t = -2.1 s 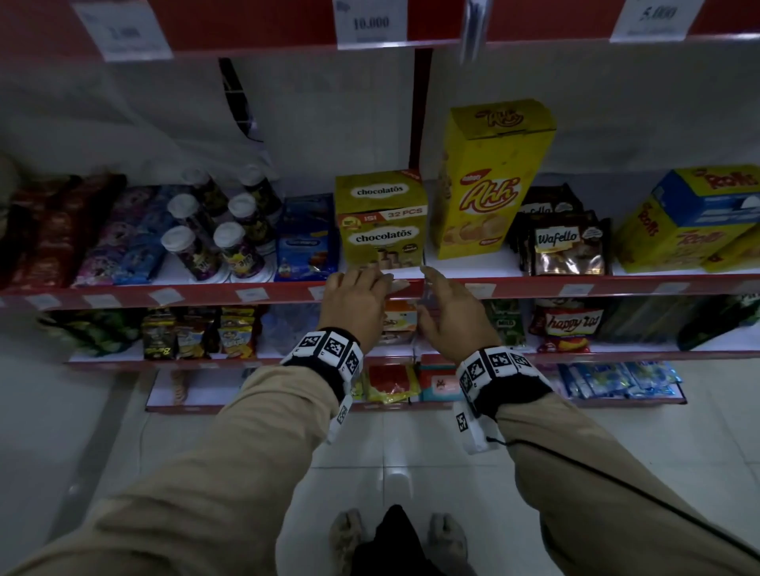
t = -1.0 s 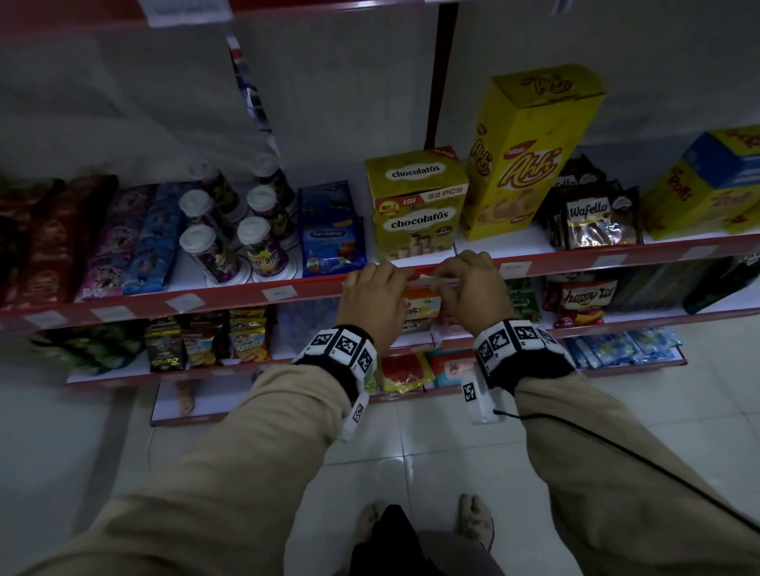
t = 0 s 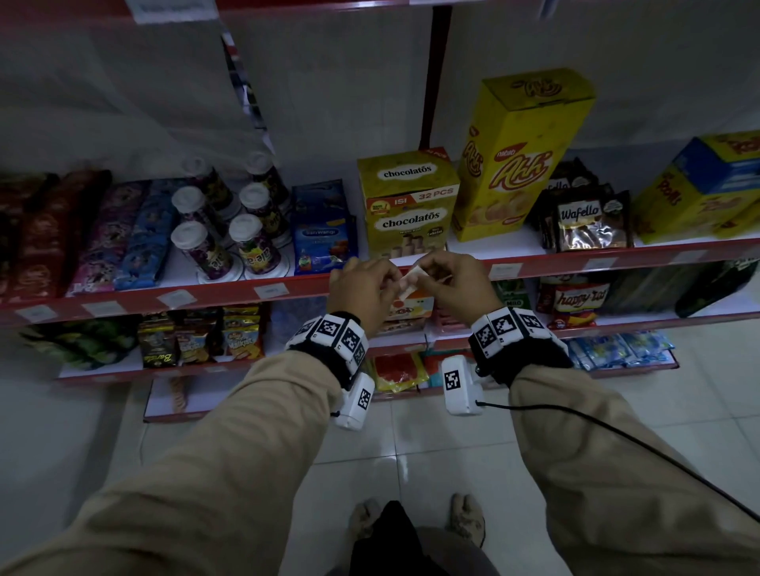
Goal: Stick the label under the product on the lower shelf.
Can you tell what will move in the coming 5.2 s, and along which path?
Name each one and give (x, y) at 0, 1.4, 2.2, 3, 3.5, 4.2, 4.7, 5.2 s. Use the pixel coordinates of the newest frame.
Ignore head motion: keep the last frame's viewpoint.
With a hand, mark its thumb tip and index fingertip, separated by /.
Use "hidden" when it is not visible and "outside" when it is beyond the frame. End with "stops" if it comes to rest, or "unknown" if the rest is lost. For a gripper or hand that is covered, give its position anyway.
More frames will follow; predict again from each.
small white price label: (413, 279) (414, 277) (415, 273) (389, 277) (426, 278) stops
small white price label: (340, 285) (340, 285) (340, 285) (340, 285) (340, 285) (340, 285) (344, 264) (330, 280)
left hand: (407, 281)/(398, 283) (399, 282)/(396, 277) (397, 280)/(393, 276) (364, 290)/(360, 272) (313, 308)/(316, 275) (307, 311)/(316, 280) (307, 283)/(313, 261) (309, 283)/(306, 278)
right hand: (414, 275)/(413, 275) (433, 275)/(430, 271) (436, 280)/(433, 276) (424, 283)/(419, 271) (360, 299)/(356, 279) (348, 304)/(353, 286) (344, 271)/(343, 259) (331, 277)/(326, 267)

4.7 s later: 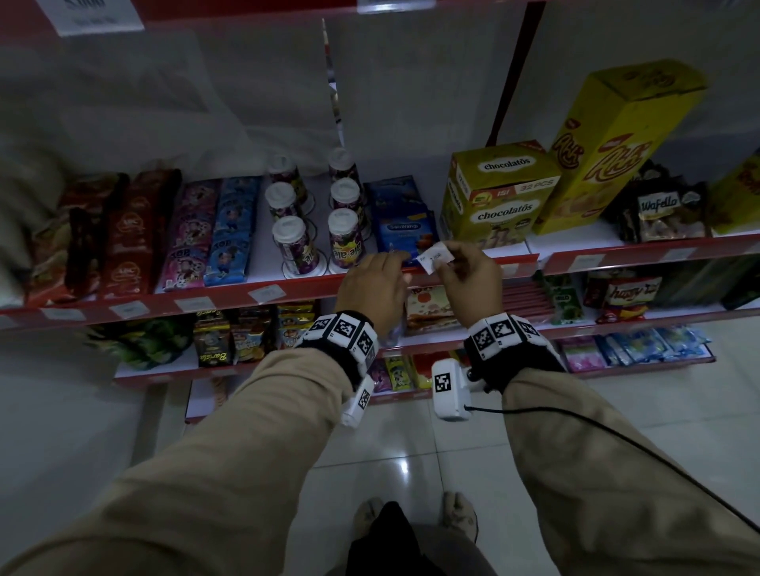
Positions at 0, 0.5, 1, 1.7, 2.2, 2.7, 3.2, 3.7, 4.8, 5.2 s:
small white price label: (435, 257) (421, 273) (423, 273) (420, 281) (419, 283) (419, 279) hidden hidden (424, 279) (424, 279)
small white price label: (361, 284) (361, 284) (361, 284) (361, 284) (361, 284) (361, 284) (361, 284) (361, 284) (340, 267) (333, 283)
left hand: (405, 275)/(405, 254) (404, 275)/(399, 271) (408, 281)/(406, 259) (403, 281)/(400, 270) (393, 293)/(398, 276) (389, 295)/(395, 280) (350, 306)/(352, 271) (331, 311)/(340, 278) (317, 276)/(317, 268) (320, 282)/(315, 283)
right hand: (440, 263)/(438, 251) (430, 269)/(423, 259) (437, 273)/(432, 266) (439, 281)/(435, 271) (444, 281)/(439, 274) (437, 286)/(436, 273) (403, 297)/(396, 277) (380, 302)/(378, 282) (346, 278)/(343, 260) (342, 277)/(338, 270)

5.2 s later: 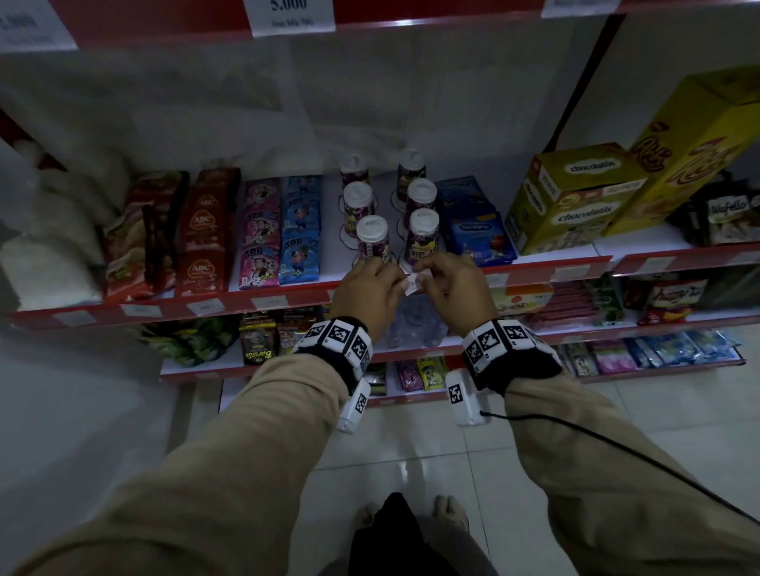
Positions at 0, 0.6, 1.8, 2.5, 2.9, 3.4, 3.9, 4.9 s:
small white price label: (331, 295) (331, 295) (331, 295) (331, 295) (331, 295) (331, 295) (331, 295) (320, 282)
left hand: (401, 282)/(393, 283) (389, 290)/(388, 281) (383, 293)/(382, 285) (376, 301)/(382, 287) (341, 308)/(350, 286) (308, 311)/(319, 292) (312, 315)/(320, 289) (300, 281)/(299, 278)
right hand: (424, 277)/(418, 270) (420, 280)/(414, 276) (424, 288)/(420, 283) (435, 295)/(425, 283) (420, 300)/(408, 285) (362, 312)/(352, 299) (355, 313)/(353, 303) (316, 286)/(319, 284)

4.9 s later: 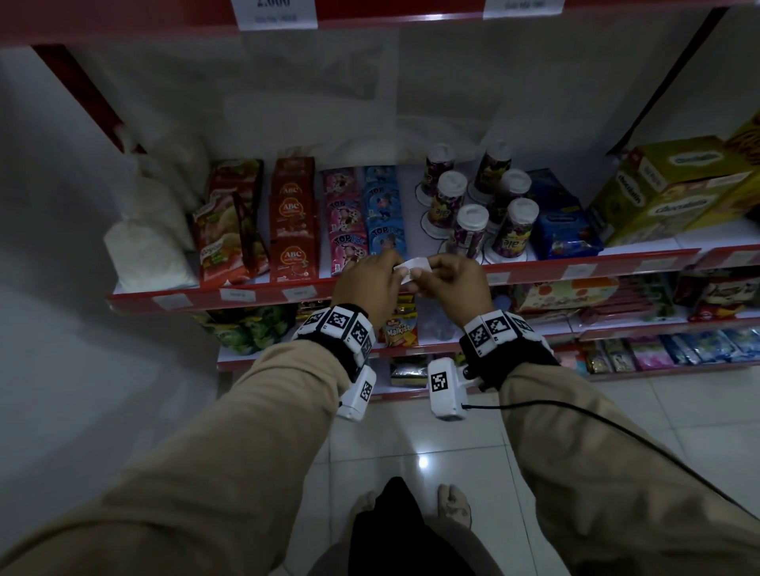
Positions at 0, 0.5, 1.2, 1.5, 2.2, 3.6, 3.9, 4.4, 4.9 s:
small white price label: (413, 270) (412, 270) (395, 278) (397, 283) (394, 287) hidden hidden hidden hidden
small white price label: (361, 289) (361, 289) (361, 289) (361, 289) (361, 289) (361, 289) (361, 289) (350, 290) (350, 265)
left hand: (402, 267)/(396, 265) (400, 268)/(393, 268) (378, 289)/(380, 272) (378, 288)/(376, 279) (375, 294)/(376, 281) (325, 320)/(342, 282) (325, 316)/(341, 283) (327, 311)/(342, 281) (334, 276)/(332, 265)
right hand: (417, 273)/(417, 271) (419, 269)/(416, 258) (410, 275)/(405, 269) (417, 289)/(411, 277) (418, 285)/(412, 279) (386, 305)/(375, 289) (382, 306)/(370, 289) (367, 294)/(368, 286) (352, 277)/(355, 257)

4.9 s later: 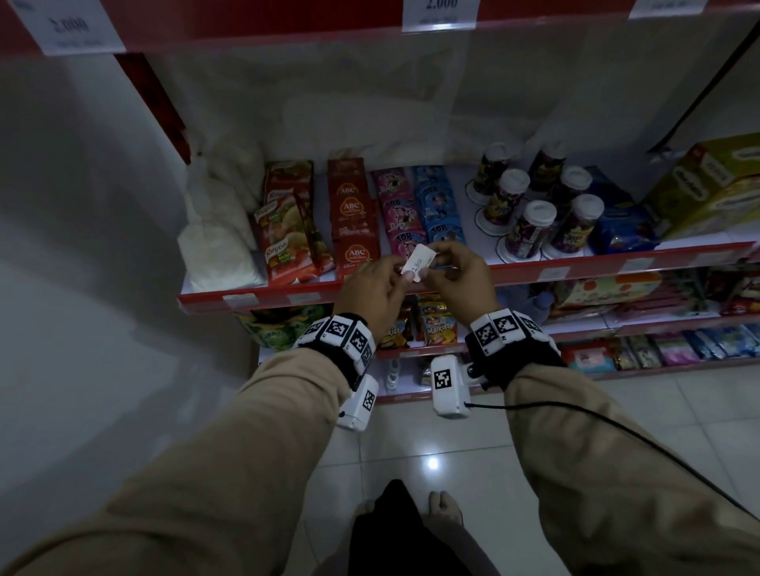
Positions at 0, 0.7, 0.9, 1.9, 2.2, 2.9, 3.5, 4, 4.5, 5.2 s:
small white price label: (418, 261) (423, 270) (415, 273) (417, 287) (418, 288) (419, 288) (419, 288) hidden hidden hidden
small white price label: (365, 291) (365, 291) (365, 291) (365, 291) (365, 291) (365, 291) (365, 291) (365, 291) (365, 291) (369, 271)
left hand: (409, 272)/(401, 262) (398, 281)/(396, 278) (399, 281)/(399, 266) (403, 289)/(401, 276) (401, 289)/(401, 278) (396, 291)/(397, 276) (374, 307)/(385, 285) (335, 311)/(350, 281) (338, 317)/(350, 283) (344, 295)/(346, 278)
right hand: (424, 273)/(426, 253) (438, 267)/(437, 260) (432, 273)/(431, 264) (442, 290)/(437, 282) (440, 288)/(438, 281) (448, 298)/(440, 280) (449, 295)/(441, 283) (390, 303)/(380, 287) (382, 309)/(378, 293) (379, 278)/(378, 270)

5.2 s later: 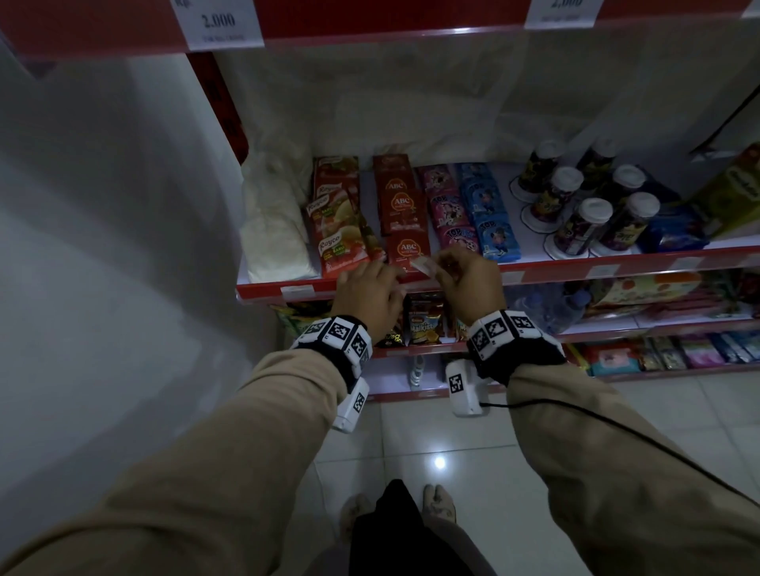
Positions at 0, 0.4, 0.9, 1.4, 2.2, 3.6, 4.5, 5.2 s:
small white price label: (423, 265) (417, 266) (414, 280) (420, 272) (417, 285) (411, 286) hidden hidden
small white price label: hidden hidden hidden hidden hidden hidden (359, 290) (340, 271)
left hand: (401, 287)/(401, 271) (404, 274)/(398, 271) (403, 281)/(398, 280) (402, 284)/(394, 280) (401, 283)/(399, 278) (388, 292)/(388, 276) (336, 315)/(345, 289) (341, 274)/(331, 267)
right hand: (434, 271)/(433, 264) (416, 284)/(424, 261) (425, 272)/(422, 265) (438, 267)/(430, 263) (435, 288)/(432, 279) (432, 295)/(426, 279) (376, 303)/(370, 282) (354, 283)/(358, 271)

